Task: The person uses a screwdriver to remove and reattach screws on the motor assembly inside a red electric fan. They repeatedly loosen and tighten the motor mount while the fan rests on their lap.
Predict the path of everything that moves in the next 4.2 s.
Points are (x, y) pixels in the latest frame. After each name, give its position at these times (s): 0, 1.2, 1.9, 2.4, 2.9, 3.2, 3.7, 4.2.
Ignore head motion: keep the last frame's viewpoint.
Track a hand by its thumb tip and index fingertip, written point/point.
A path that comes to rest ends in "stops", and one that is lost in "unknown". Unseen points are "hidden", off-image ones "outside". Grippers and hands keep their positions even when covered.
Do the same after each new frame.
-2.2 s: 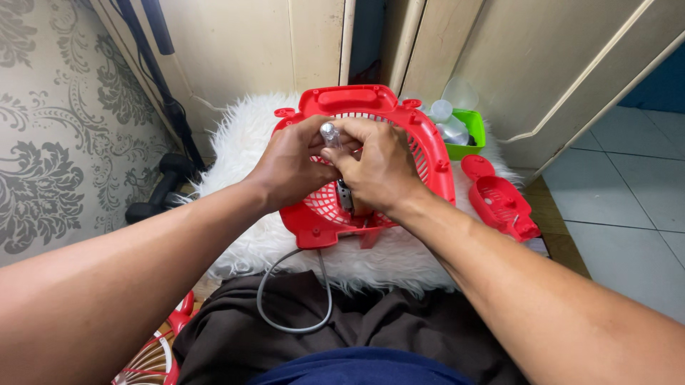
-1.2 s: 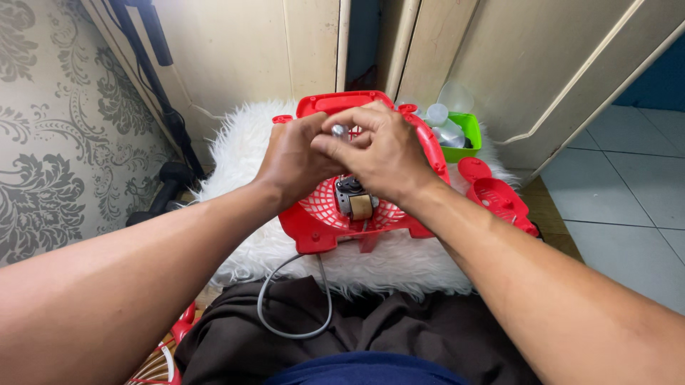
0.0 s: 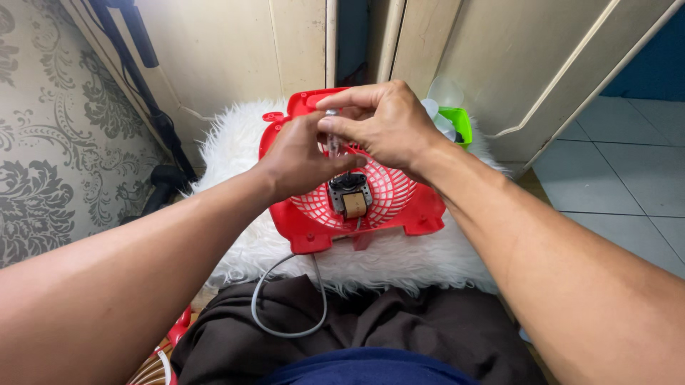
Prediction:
clear-handled screwdriver: (333, 137) (351, 130) (411, 158) (418, 162) (443, 162) (532, 176) (523, 205) (494, 195)
metal rotor with shaft and black bracket: (348, 182) (348, 182) (348, 182) (348, 182) (356, 177) (358, 175) (358, 169) (368, 145)
long silver screw: hidden hidden (364, 138) (370, 140) (405, 127) (485, 151) hidden hidden
left hand: (359, 161)/(355, 130) (331, 184)/(332, 172) (354, 134)/(354, 133) (355, 138)/(363, 129) (338, 186)/(341, 156) (350, 182)/(353, 157) (349, 179)/(351, 145) (360, 146)/(353, 110)
right hand: (325, 128)/(323, 113) (353, 125)/(341, 111) (379, 136)/(379, 137) (380, 146)/(382, 151) (418, 129)/(415, 138) (499, 156)/(497, 164) (491, 180)/(494, 187) (460, 170)/(462, 176)

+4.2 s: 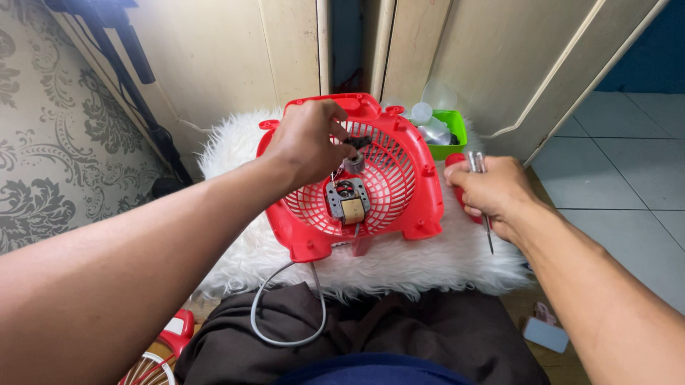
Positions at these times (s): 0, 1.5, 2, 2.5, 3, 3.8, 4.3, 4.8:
red fan housing with grille: (349, 178) (349, 178) (348, 177) (330, 178) (340, 174) (342, 179) (336, 179) (336, 180)
clear-handled screwdriver: (482, 195) (531, 183) (509, 184) (433, 190) (506, 168) (438, 184) (457, 150) hidden
metal rotor with shaft and black bracket: (354, 153) (488, 180) (480, 200) hidden hidden hidden hidden hidden
small red plastic motor cover: (458, 176) (458, 176) (458, 176) (458, 176) (493, 176) (435, 162) (446, 187) (446, 187)
left hand: (347, 154)/(339, 121) (321, 162)/(308, 144) (286, 174)/(265, 138) (258, 171)/(257, 136) (274, 172)/(268, 138) (309, 159)/(293, 116) (340, 235)/(339, 185) (335, 225)/(330, 199)
right hand: (447, 173)/(449, 179) (492, 189)/(501, 189) (488, 191)/(494, 193) (402, 196)/(405, 193) (480, 185)/(495, 166) (433, 188)/(432, 176) (452, 167)/(465, 150) (474, 180)/(485, 173)

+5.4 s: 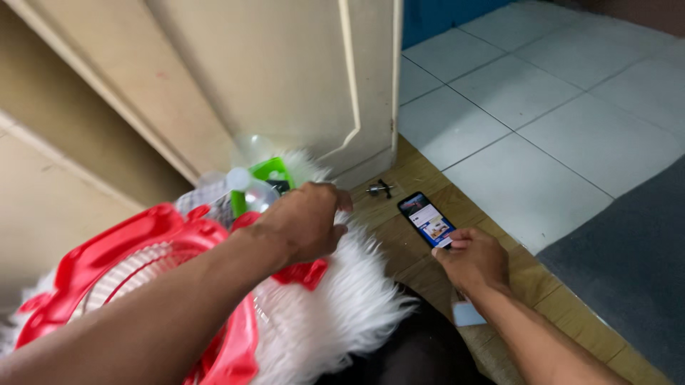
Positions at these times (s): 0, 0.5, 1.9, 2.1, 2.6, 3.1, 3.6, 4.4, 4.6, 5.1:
metal rotor with shaft and black bracket: (380, 189) (380, 189) (347, 120) (318, 164) (312, 205) (309, 213) (291, 227) (311, 212) (320, 204) hidden
small red plastic motor cover: (300, 269) (300, 269) (300, 269) (300, 269) (300, 269) (321, 222) (310, 232) (320, 219) stops
black smartphone with lit screen: (429, 221) (440, 198) (434, 218) stops
pink clip-on light: (467, 311) (467, 311) (467, 311) (467, 311) (467, 311) (467, 311) (467, 311) (467, 311) (467, 311) (449, 252)
long silver screw: hidden hidden (394, 158) (356, 200) (336, 238) (339, 221) (339, 221) hidden hidden hidden
left hand: (341, 232)/(345, 209) (370, 196)/(376, 186) (344, 119)/(350, 116) (306, 172)/(303, 164) (300, 225)/(298, 199) (288, 227)/(287, 217) (296, 250)/(271, 229) (297, 223)/(290, 204) (303, 215)/(295, 202) (350, 193)/(354, 177)
right hand: (435, 251)/(452, 241) (413, 244)/(423, 237) (408, 166)/(396, 168) (364, 193)/(359, 199) (339, 243)/(342, 238) (318, 245)/(340, 227) (309, 252)/(328, 239) (324, 258)/(351, 225) (365, 242)/(371, 230) (447, 262)/(455, 250)

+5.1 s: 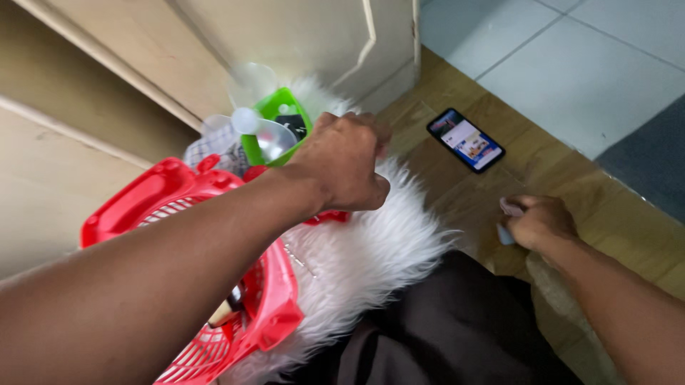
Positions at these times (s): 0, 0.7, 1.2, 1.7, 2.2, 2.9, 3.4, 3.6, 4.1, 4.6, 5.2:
red fan housing with grille: (198, 267) (198, 267) (198, 267) (198, 267) (198, 267) (198, 267) (198, 267) (198, 267) (198, 267) (198, 267) (182, 320)
metal rotor with shaft and black bracket: hidden hidden hidden hidden (302, 241) (302, 241) (302, 241) (302, 241) (302, 241) (302, 241) (314, 222)
small red plastic motor cover: (326, 216) (326, 216) (326, 216) (326, 216) (326, 216) (326, 216) (326, 216) (326, 216) (326, 216) (326, 216) (313, 226)
black smartphone with lit screen: (466, 140) (469, 136) (537, 140) (524, 158) stops
pink clip-on light: (508, 222) (505, 188) (505, 188) (505, 188) (505, 188) (505, 188) (505, 188) (505, 188) hidden hidden hidden
long silver screw: hidden hidden hidden hidden hidden hidden hidden (441, 127) (312, 140) (339, 195) hidden
left hand: (372, 183)/(374, 157) (412, 189)/(419, 179) (413, 186)/(419, 181) (404, 192)/(402, 196) (392, 194)/(391, 193) (338, 148)/(365, 119) (311, 158)/(333, 135) (307, 156)/(333, 135) (103, 319)/(101, 269) outside (24, 358)/outside
right hand: (503, 222)/(511, 204) (474, 196)/(503, 176) (533, 190)/(566, 191) (483, 217)/(543, 199) (473, 238)/(545, 213) (383, 232)/(383, 229) (415, 181)/(415, 177) (444, 133)/(443, 119) (297, 160)/(297, 143) (331, 202)/(335, 186) (310, 266)/(335, 205)

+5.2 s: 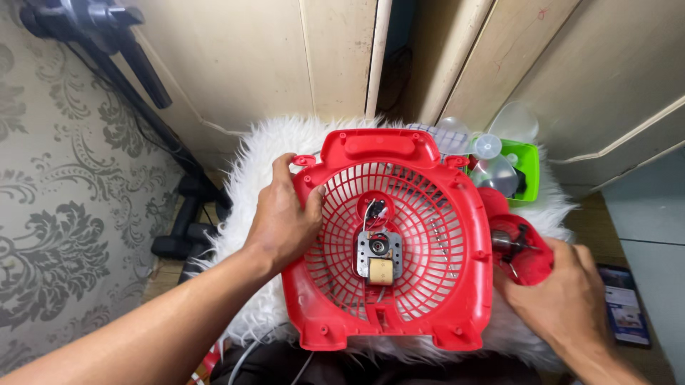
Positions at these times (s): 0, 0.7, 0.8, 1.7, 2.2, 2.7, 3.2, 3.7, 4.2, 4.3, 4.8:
red fan housing with grille: (385, 237) (389, 218) (391, 216) (388, 236) stops
motor stator with yellow coil: (379, 258) (379, 258) (383, 239) (420, 203) (417, 198) (377, 210) (361, 185) (365, 189) (367, 206) (366, 206) (376, 220)
metal rotor with shaft and black bracket: (507, 243) (533, 270) (541, 278) stops
small red plastic motor cover: (518, 246) (605, 358) stops
black motor bearing bracket: hidden hidden hidden (380, 244) (380, 244) (380, 244) (380, 251) (537, 225) (547, 274) stops
left hand: (318, 189)/(291, 156) (314, 191)/(293, 165) (318, 196)/(298, 169) (348, 209)/(345, 211) (356, 200)/(365, 206) (377, 214)/(374, 212) (346, 191)/(356, 191) (349, 192)/(363, 191) (353, 207)/(365, 203) (354, 206)/(366, 206) (366, 210)/(376, 219)
right hand: (494, 269)/(541, 244) (421, 235)/(449, 208) (372, 242)/(419, 213) (418, 180)/(410, 192) (407, 174)/(407, 179) (373, 185)/(381, 201) (397, 254)/(405, 244) (537, 234)/(555, 226) (561, 240)/(567, 216) (546, 227)/(550, 208) (391, 223)/(386, 234)

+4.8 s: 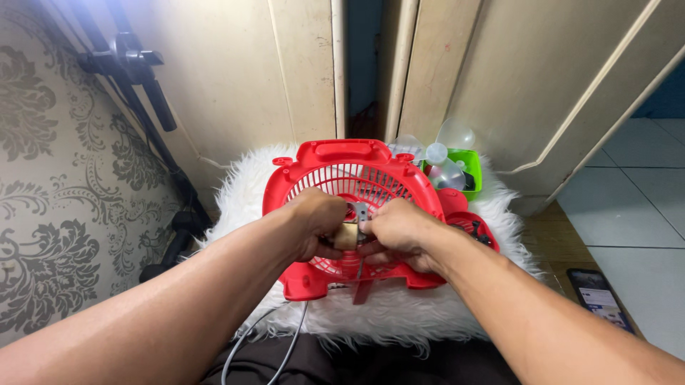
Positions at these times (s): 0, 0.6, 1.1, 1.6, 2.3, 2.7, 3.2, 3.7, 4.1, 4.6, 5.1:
red fan housing with grille: (353, 219) (353, 219) (353, 219) (351, 218) (328, 224) (331, 229) stops
clear-handled screwdriver: hidden hidden hidden hidden (433, 280) (468, 154) (399, 207) (395, 210) (393, 209) (380, 201) (369, 192)
motor stator with yellow coil: (351, 228) (357, 237) (362, 238) (358, 230) (335, 234) stops
left hand: (342, 215)/(350, 222) (351, 240)/(342, 241) (369, 244)/(335, 234) (375, 252)/(336, 231) (327, 267)/(318, 229) (318, 270)/(318, 233) (318, 268)/(318, 238) (317, 259)/(319, 237) (319, 260)/(318, 236) (319, 257)/(318, 236) (315, 248)/(319, 239)
right hand: (363, 225)/(360, 235) (379, 240)/(376, 247) (403, 206)/(397, 207) (435, 247)/(428, 247) (416, 251)/(434, 257) (443, 179)/(445, 174) (384, 219)/(393, 209) (380, 224)/(391, 212) (377, 220)/(389, 211) (368, 217)/(382, 206) (358, 202)/(386, 217)

